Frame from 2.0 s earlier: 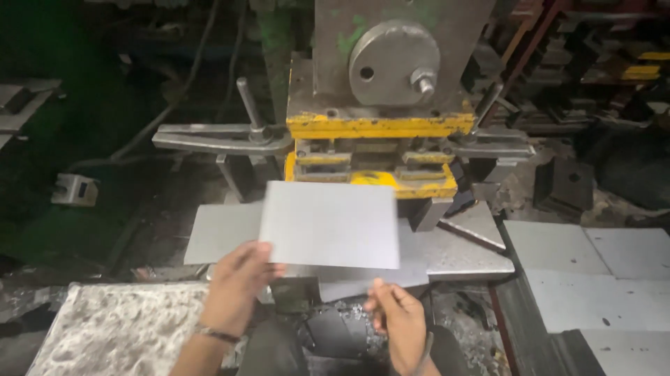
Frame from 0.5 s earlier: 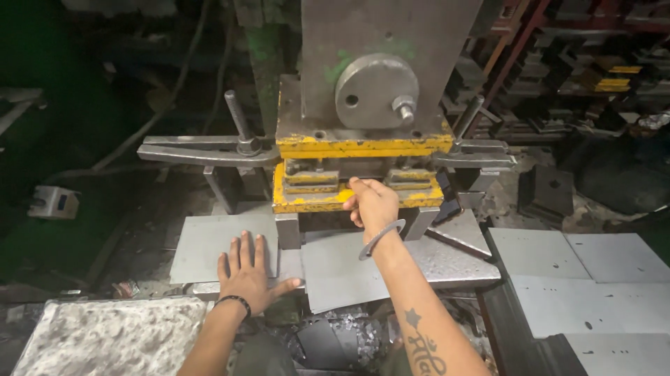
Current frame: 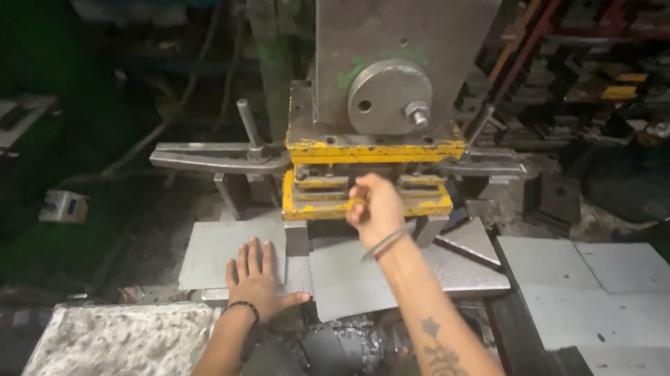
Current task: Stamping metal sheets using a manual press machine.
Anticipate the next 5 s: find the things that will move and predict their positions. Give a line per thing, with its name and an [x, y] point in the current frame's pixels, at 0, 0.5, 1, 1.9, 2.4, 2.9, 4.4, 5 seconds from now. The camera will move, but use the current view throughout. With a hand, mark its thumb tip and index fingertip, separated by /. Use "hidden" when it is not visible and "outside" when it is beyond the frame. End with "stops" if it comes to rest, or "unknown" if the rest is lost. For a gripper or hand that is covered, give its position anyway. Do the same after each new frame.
grey metal sheet: hidden [370, 234] [357, 278] [357, 278] [357, 278] [357, 278] hidden hidden
grey metal sheet: [225, 252] [225, 252] [210, 275] [365, 201] [352, 190] hidden [361, 276] [361, 276]
grey metal sheet: hidden hidden [232, 248] [232, 248] [232, 248] [232, 248] [260, 245] [373, 218]
left hand: [308, 298]/[263, 241] [308, 300]/[262, 242] [256, 282]/[258, 255] [309, 221]/[309, 213] [244, 233]/[244, 226] [296, 276]/[255, 242] [235, 244]/[229, 239] [311, 226]/[319, 228]
right hand: [363, 174]/[362, 179] [377, 271]/[372, 276] [370, 311]/[364, 329] [368, 217]/[359, 222] [363, 184]/[358, 189] [366, 182]/[358, 189] [370, 300]/[361, 317] [369, 246]/[358, 248]

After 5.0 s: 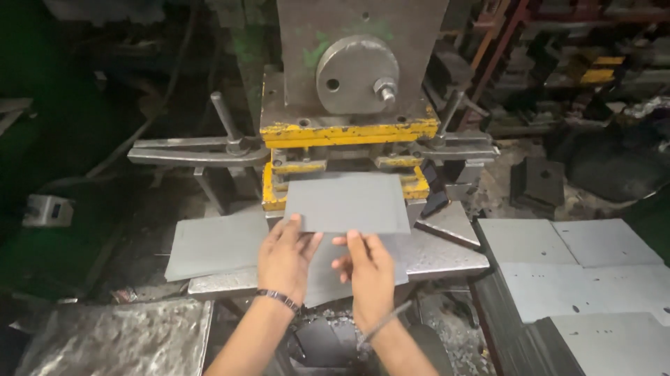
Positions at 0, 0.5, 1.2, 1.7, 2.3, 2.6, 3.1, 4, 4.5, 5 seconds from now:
grey metal sheet: [347, 205] [336, 178] hidden hidden [325, 268] [325, 268] [325, 268] [325, 268] hidden hidden
grey metal sheet: [217, 245] [217, 245] [212, 271] [191, 270] [335, 231] [340, 189] [326, 177] [338, 211] [348, 242] [318, 267]
grey metal sheet: hidden hidden [222, 223] [222, 223] [222, 223] [222, 223] [222, 223] [208, 255] [195, 260] [338, 235]
left hand: [294, 219]/[302, 221] [246, 226]/[259, 225] [266, 303]/[255, 269] [143, 228]/[137, 240] [267, 242]/[276, 241] [289, 206]/[296, 205] [240, 229]/[248, 227] [274, 297]/[257, 259] [257, 291]/[248, 270] [268, 241]/[276, 243]
right hand: [352, 235]/[341, 238] [349, 171]/[346, 178] [353, 172]/[345, 178] [354, 172]/[353, 178] [353, 283]/[345, 284] [348, 203]/[338, 212] [342, 176]/[337, 184] [347, 171]/[346, 176] [367, 287]/[361, 295] [338, 307]/[330, 295]

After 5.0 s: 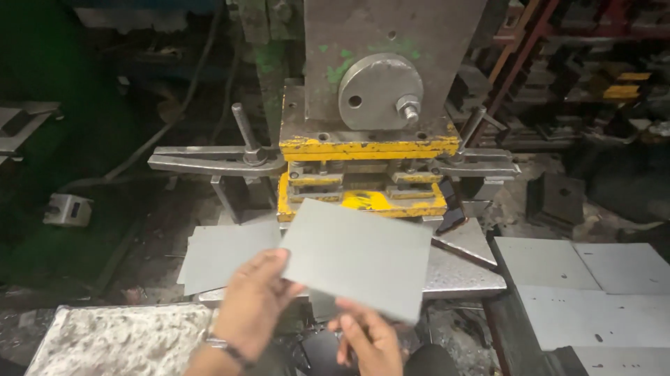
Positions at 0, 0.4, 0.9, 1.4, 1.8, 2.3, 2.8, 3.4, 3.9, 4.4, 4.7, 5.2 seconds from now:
grey metal sheet: [357, 258] [356, 208] [347, 190] [353, 196] [358, 201] [365, 208] [347, 275] stops
grey metal sheet: [225, 254] [225, 254] [225, 254] [225, 254] [225, 254] [225, 254] [238, 275] [357, 198] [348, 190] stops
grey metal sheet: hidden hidden hidden hidden hidden hidden hidden [217, 257] [217, 257] [224, 276] [212, 263] [231, 253]
left hand: [281, 254]/[289, 256] [297, 226]/[306, 226] [249, 233]/[253, 228] [292, 291]/[263, 255] [295, 309]/[262, 258] [284, 308]/[261, 259] [219, 246]/[218, 249] [306, 214]/[315, 212] [249, 227]/[246, 222] [296, 301]/[266, 260] [263, 279]/[260, 250] [159, 224]/[169, 232]
right hand: [348, 322]/[340, 309] [361, 226]/[352, 229] [362, 188]/[356, 191] [365, 187]/[356, 194] [364, 183]/[360, 188] [372, 234]/[368, 239] [359, 315]/[351, 330] [359, 204]/[352, 209] [359, 186]/[356, 193] [364, 183]/[357, 192] [362, 184]/[356, 191] [370, 191]/[366, 197]

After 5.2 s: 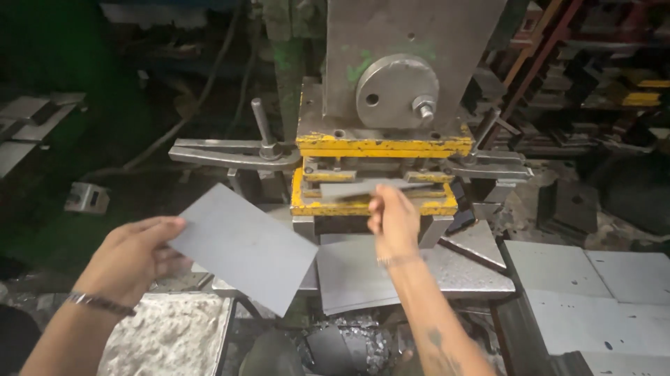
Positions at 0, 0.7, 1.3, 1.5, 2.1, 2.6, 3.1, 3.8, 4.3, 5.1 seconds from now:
grey metal sheet: [358, 190] [351, 278] [351, 278] [351, 278] [351, 278] [351, 278] hidden hidden hidden hidden
grey metal sheet: [244, 249] [378, 208] [353, 192] [356, 192] [369, 220] [379, 242] [352, 274] stops
grey metal sheet: [247, 237] [247, 237] [247, 237] [247, 237] [231, 277] [220, 244] [382, 217] [355, 188] [361, 186] hidden
grey metal sheet: hidden hidden hidden hidden [260, 235] [260, 235] [260, 235] [260, 235] [242, 281] [247, 272]
left hand: [175, 218]/[183, 227] [319, 207]/[329, 211] [256, 220]/[266, 218] [238, 220]/[247, 217] [280, 307]/[272, 277] [175, 201]/[176, 210] [320, 235]/[324, 233] [244, 222]/[252, 221] [282, 316]/[275, 279] [179, 247]/[195, 254]
right hand: [380, 193]/[376, 198] [376, 231]/[366, 233] [367, 187]/[364, 190] [371, 186]/[368, 191] [372, 186]/[367, 189] [385, 280]/[379, 287] [377, 267]/[368, 265] [367, 187]/[362, 190] [373, 185]/[369, 190] [368, 187]/[367, 189]

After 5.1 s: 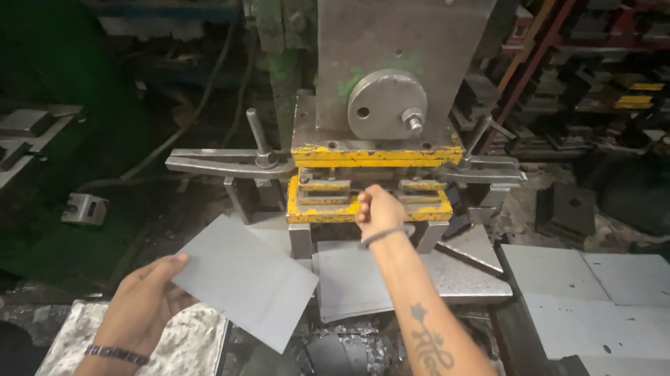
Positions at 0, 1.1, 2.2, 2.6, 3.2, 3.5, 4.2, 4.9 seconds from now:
grey metal sheet: [245, 281] [358, 195] [368, 212] [373, 220] [364, 276] [372, 276] stops
grey metal sheet: [242, 250] [242, 250] [232, 256] [195, 235] [243, 269] [222, 237] [225, 239] [248, 283]
left hand: [179, 253]/[195, 261] [293, 220]/[310, 222] [252, 268]/[248, 249] [155, 215]/[157, 219] [192, 286]/[198, 290] [185, 284]/[195, 284] [176, 284]/[179, 291] [208, 323]/[210, 326]
right hand: [368, 192]/[368, 194] [367, 195]/[368, 199] [375, 190]/[374, 191] [390, 248]/[388, 258] [383, 311]/[374, 333] [377, 323]/[370, 344] [383, 339]/[377, 356] [375, 346]/[370, 361]

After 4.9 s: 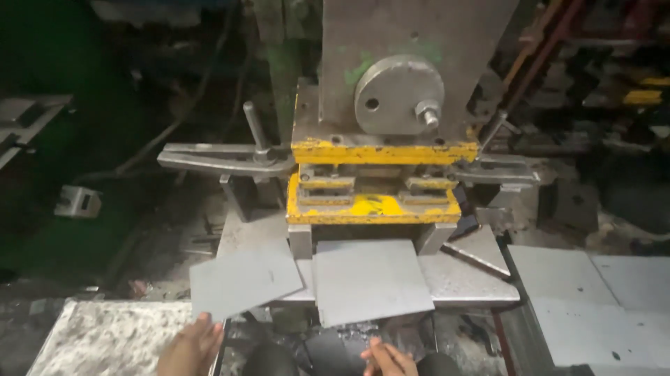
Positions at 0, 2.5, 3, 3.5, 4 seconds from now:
grey metal sheet: [245, 279] [221, 231] [302, 241] [253, 249] [225, 248]
grey metal sheet: hidden hidden [310, 244] [375, 248] [368, 194]
left hand: [204, 319]/[207, 322] [179, 229]/[168, 227] [232, 246]/[249, 249] [190, 257]/[214, 255] [158, 269]/[175, 262]
right hand: [373, 342]/[368, 355] [365, 341]/[358, 354] [353, 294]/[338, 269] [406, 276]/[397, 273] [387, 210]/[380, 208]

